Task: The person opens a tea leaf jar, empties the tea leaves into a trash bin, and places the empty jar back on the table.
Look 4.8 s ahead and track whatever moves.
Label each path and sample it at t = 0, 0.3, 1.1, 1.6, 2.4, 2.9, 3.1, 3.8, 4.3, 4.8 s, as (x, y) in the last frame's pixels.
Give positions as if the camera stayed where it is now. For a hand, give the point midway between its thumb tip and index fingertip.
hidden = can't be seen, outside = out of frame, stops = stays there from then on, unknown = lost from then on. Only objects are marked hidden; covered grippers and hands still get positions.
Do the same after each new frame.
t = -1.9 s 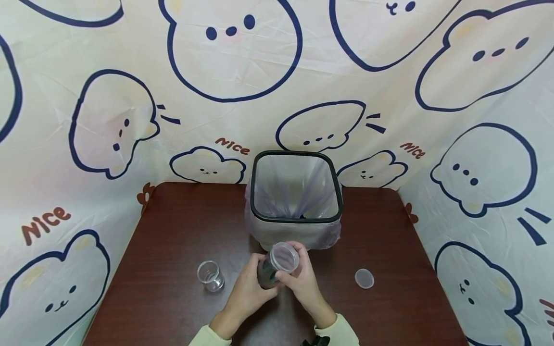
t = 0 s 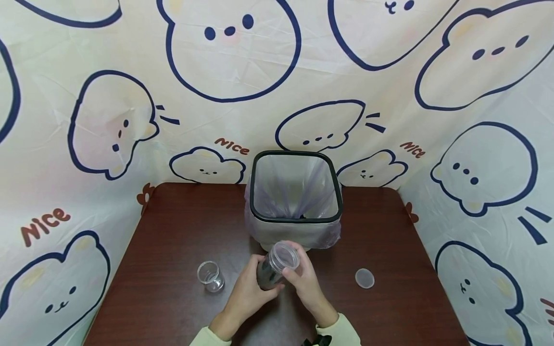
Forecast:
clear round jar lid: (286, 255) (290, 253) (308, 251) (318, 255) (328, 256) (328, 256) (328, 257) (325, 269) (325, 274) (324, 276)
right hand: (276, 254) (281, 252) (300, 250) (310, 252) (321, 255) (322, 257) (320, 257) (319, 268) (316, 273) (316, 277)

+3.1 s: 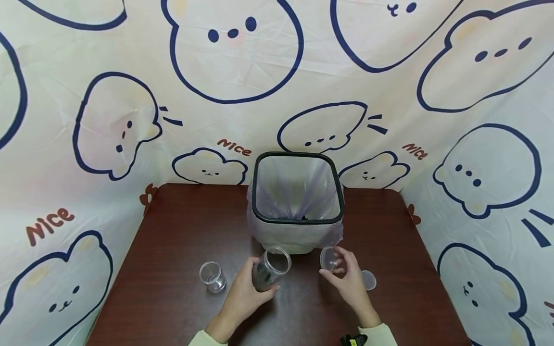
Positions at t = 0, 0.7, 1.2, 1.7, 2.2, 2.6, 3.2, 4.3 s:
clear round jar lid: (330, 259) (327, 270) (326, 275) stops
right hand: (322, 259) (320, 269) (318, 274) (318, 278) (319, 278) (319, 278) (323, 265) (345, 227)

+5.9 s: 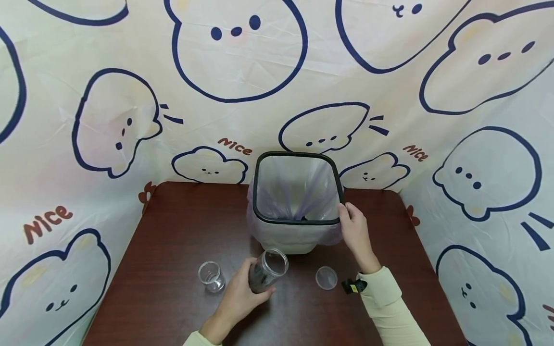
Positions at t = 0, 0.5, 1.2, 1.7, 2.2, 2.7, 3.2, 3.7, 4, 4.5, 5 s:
clear plastic tea jar: (267, 270) (250, 255) (238, 221) (234, 196) (231, 182) (239, 175) (246, 171) (249, 170) (252, 170) (258, 171) (264, 176)
left hand: (261, 276) (244, 260) (230, 229) (225, 205) (221, 190) (228, 181) (234, 174) (236, 169) (239, 168) (245, 169) (248, 161)

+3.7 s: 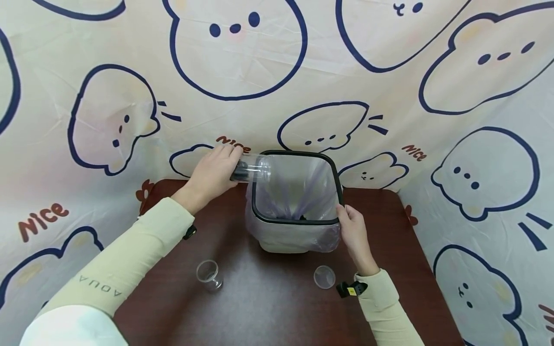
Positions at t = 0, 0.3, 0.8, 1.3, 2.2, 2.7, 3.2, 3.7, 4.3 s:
clear plastic tea jar: (248, 169) (251, 169) (257, 170) (263, 175) (272, 181) (273, 182) (272, 184) (273, 185) (276, 175)
left hand: (234, 168) (237, 167) (244, 167) (246, 159) (256, 164) (258, 164) (260, 161) (262, 162) (263, 153)

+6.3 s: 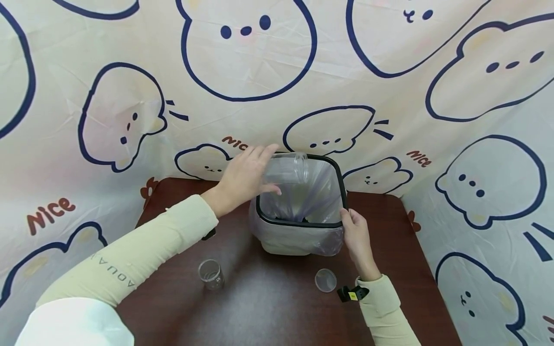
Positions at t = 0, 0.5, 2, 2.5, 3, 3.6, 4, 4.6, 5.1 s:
clear plastic tea jar: (285, 169) (287, 170) (267, 171) (251, 182) (246, 202) (245, 231) (249, 246) (254, 260) (258, 264)
left hand: (274, 171) (280, 175) (261, 175) (247, 185) (244, 207) (245, 234) (248, 249) (253, 262) (257, 266)

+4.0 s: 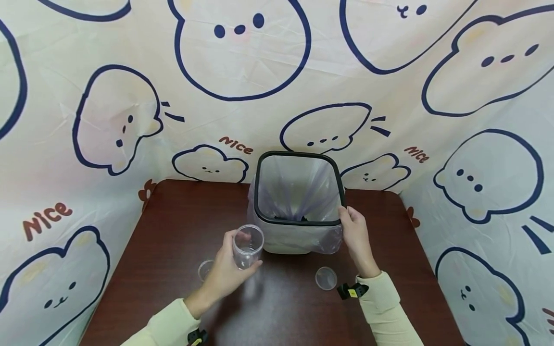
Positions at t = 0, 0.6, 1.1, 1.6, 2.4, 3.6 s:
clear plastic tea jar: (248, 246) (253, 260) (258, 264) (259, 266) stops
left hand: (247, 250) (252, 262) (256, 266) (258, 268) (258, 269) (256, 272)

